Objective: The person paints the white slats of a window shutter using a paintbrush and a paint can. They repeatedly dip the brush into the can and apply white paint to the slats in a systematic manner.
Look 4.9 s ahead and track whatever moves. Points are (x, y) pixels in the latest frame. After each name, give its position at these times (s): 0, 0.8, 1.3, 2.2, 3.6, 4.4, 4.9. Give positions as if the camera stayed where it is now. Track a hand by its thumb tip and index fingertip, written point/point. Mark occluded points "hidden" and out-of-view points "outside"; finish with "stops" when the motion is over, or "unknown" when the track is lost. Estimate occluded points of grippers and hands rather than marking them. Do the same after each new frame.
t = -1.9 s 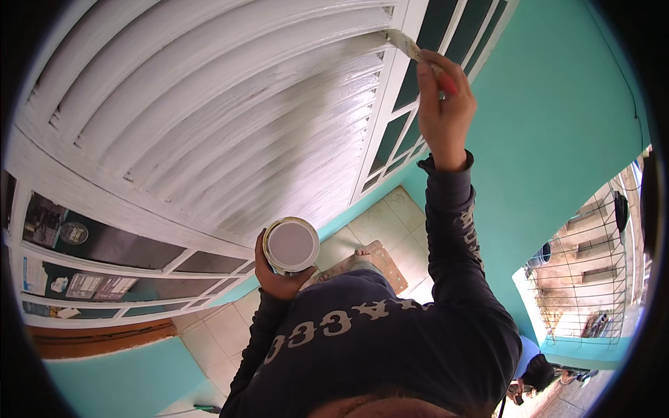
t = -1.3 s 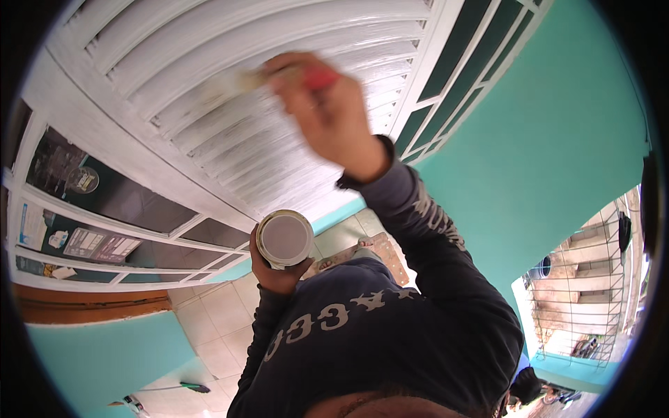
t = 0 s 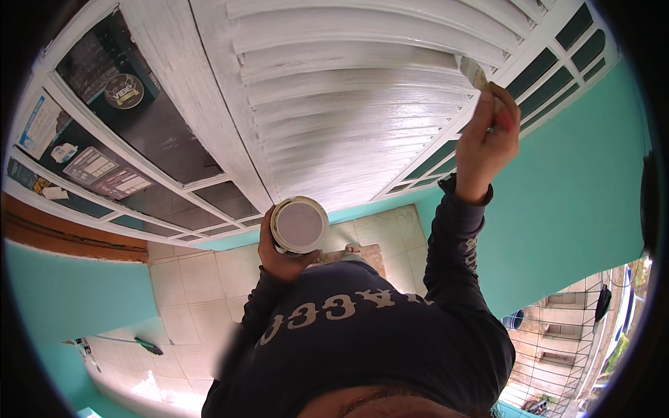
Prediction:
paintbrush with red-tipped wooden handle: (486, 91) (342, 66) (346, 74) (449, 92) (451, 93) (488, 105) (466, 118)
open blue can of white paint: (299, 227) (290, 236) (284, 235) (271, 236) (279, 236) (307, 227) (309, 225)
left hand: (317, 251)/(275, 206) (310, 258)/(264, 218) (307, 257)/(258, 218) (299, 256)/(246, 220) (304, 258)/(261, 219) (328, 254)/(291, 207) (330, 250)/(290, 204)
right hand: (477, 90)/(486, 83) (373, 70)/(367, 65) (358, 81)/(352, 80) (445, 102)/(451, 91) (460, 105)/(455, 101) (496, 120)/(493, 113) (460, 130)/(472, 125)

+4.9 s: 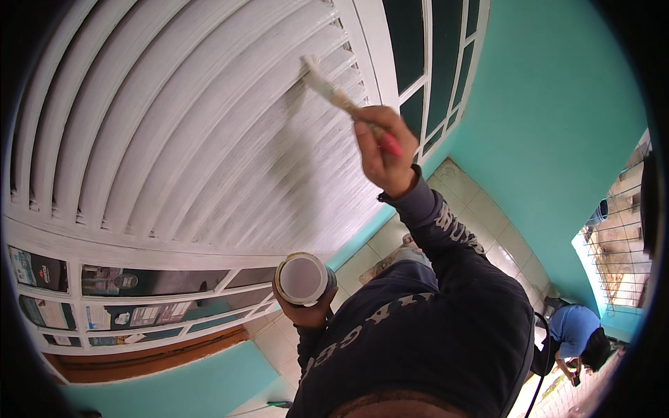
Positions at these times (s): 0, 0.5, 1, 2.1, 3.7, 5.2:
paintbrush with red-tipped wooden handle: (349, 107) (356, 81) (300, 149) (361, 277) (499, 239) (506, 238)
open blue can of white paint: (304, 280) (286, 291) (292, 290) (332, 262) (452, 209) (442, 216)
left hand: (335, 290)/(280, 272) (319, 300)/(265, 284) (322, 300)/(265, 284) (352, 266)/(286, 255) (450, 222)/(450, 185) (447, 225)/(439, 198)
right hand: (356, 123)/(361, 110) (353, 95)/(357, 86) (317, 169)/(318, 154) (371, 282)/(359, 272) (509, 246)/(512, 236) (504, 223)/(520, 226)

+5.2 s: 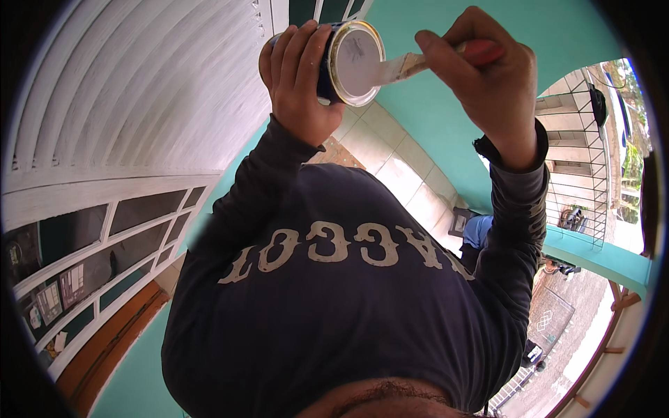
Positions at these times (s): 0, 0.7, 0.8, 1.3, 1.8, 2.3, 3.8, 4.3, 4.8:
paintbrush with red-tipped wooden handle: (429, 62) (403, 65) (400, 80) (354, 91) (292, 45) outside (65, 133) outside outside
open blue can of white paint: (337, 64) (312, 75) (308, 79) (265, 105) (192, 184) (179, 195) (184, 181) (189, 175) (185, 194)
left hand: (343, 83)/(331, 31) (317, 97)/(286, 49) (316, 99)/(285, 52) (285, 123)/(224, 94) (236, 185)/(157, 190) (218, 203)/(147, 195) (221, 188)/(151, 180) (224, 183)/(157, 176) (218, 198)/(154, 194)
right hand: (423, 40)/(445, 48) (413, 69)/(420, 58) (419, 88)/(419, 77) (370, 93)/(369, 78) (330, 27)/(310, 37) outside (78, 132)/(68, 125) outside outside

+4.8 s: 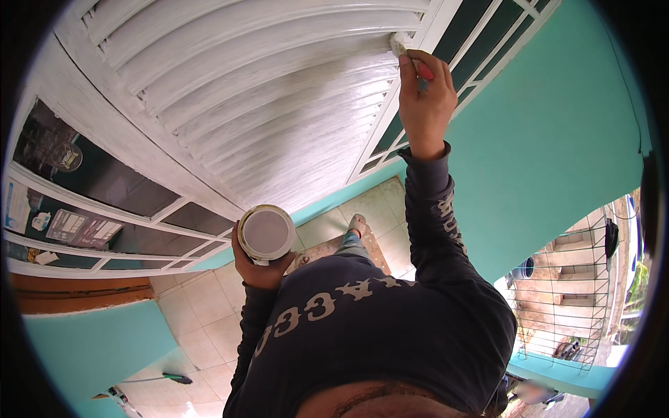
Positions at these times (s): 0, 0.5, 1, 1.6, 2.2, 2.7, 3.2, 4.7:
paintbrush with red-tipped wooden handle: (412, 60) (246, 117) (359, 68) (393, 53) (426, 55) (208, 121) (267, 85) (377, 76)
open blue can of white paint: (266, 234) (256, 239) (253, 238) (260, 235) (261, 228) (259, 236) (261, 242) (244, 247)
left hand: (292, 252)/(238, 219) (282, 257)/(228, 227) (279, 256)/(224, 224) (286, 253)/(233, 219) (287, 249)/(233, 216) (285, 254)/(230, 223) (287, 260)/(235, 229) (272, 263)/(217, 235)
right hand: (406, 58)/(411, 54) (253, 123)/(258, 103) (350, 75)/(348, 65) (419, 52)/(416, 47) (424, 55)/(428, 50) (203, 144)/(197, 140) (281, 77)/(289, 70) (375, 87)/(375, 79)

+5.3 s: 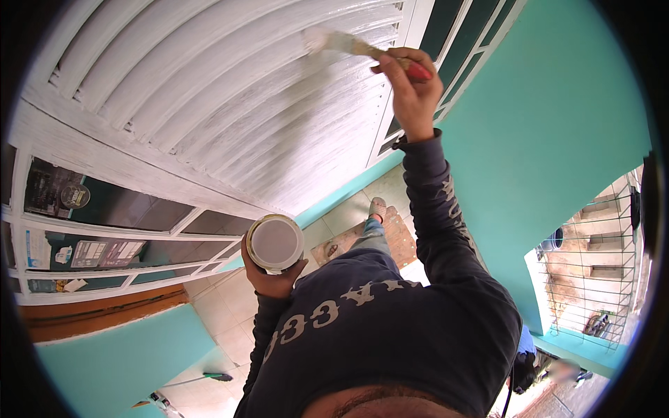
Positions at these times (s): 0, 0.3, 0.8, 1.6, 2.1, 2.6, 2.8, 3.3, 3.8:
paintbrush with red-tipped wooden handle: (368, 50) (393, 63) (297, 94) (351, 106) (261, 145) (213, 203) (282, 104) (376, 116) (386, 182)
open blue can of white paint: (275, 242) (268, 244) (262, 255) (260, 260) (258, 256) (247, 273) (250, 270) (275, 226) (332, 197)
left hand: (304, 261)/(247, 230) (302, 259)/(245, 231) (298, 267)/(237, 247) (294, 270)/(234, 253) (291, 267)/(230, 250) (281, 277)/(223, 270) (283, 276)/(224, 266) (307, 236)/(237, 221) (354, 209)/(287, 183)
right hand: (383, 61)/(387, 52) (387, 71)/(392, 64) (304, 108)/(306, 99) (346, 118)/(351, 113) (272, 161)/(270, 156) (216, 214)/(205, 212) (296, 114)/(299, 109) (408, 118)/(406, 100) (400, 182)/(389, 177)

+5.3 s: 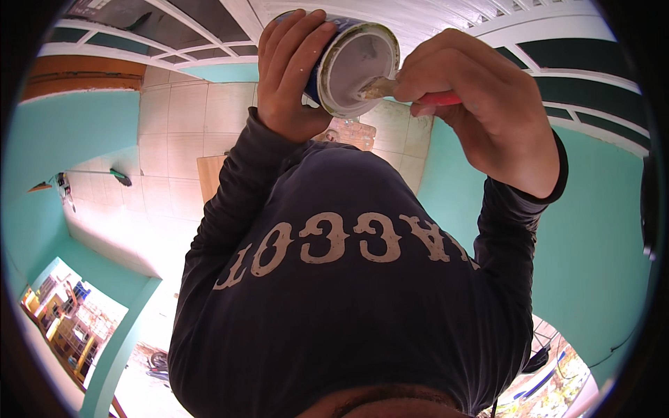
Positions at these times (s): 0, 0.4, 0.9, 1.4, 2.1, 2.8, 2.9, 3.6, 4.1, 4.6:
paintbrush with red-tipped wooden handle: (399, 90) (387, 73) (361, 78) (365, 94) (339, 111) (352, 153) (340, 151) (322, 169) (353, 161) (328, 151)
open blue can of white paint: (340, 65) (318, 70) (319, 77) (316, 82) (300, 98) (299, 113) (297, 115) (276, 124) (267, 126) (292, 120)
left hand: (349, 82)/(329, 23) (335, 81)/(304, 32) (331, 87)/(305, 42) (329, 94)/(297, 46) (322, 112)/(265, 70) (328, 126)/(258, 88) (328, 127)/(258, 90) (318, 133)/(241, 108) (310, 132)/(225, 108) (311, 130)/(275, 92)
right hand: (419, 106)/(406, 88) (413, 79)/(380, 62) (384, 78)/(369, 60) (384, 89)/(365, 75) (345, 120)/(333, 99) (378, 146)/(353, 146) (372, 145)/(347, 145) (348, 176)/(336, 150) (398, 173)/(403, 146) (378, 156)/(349, 168)

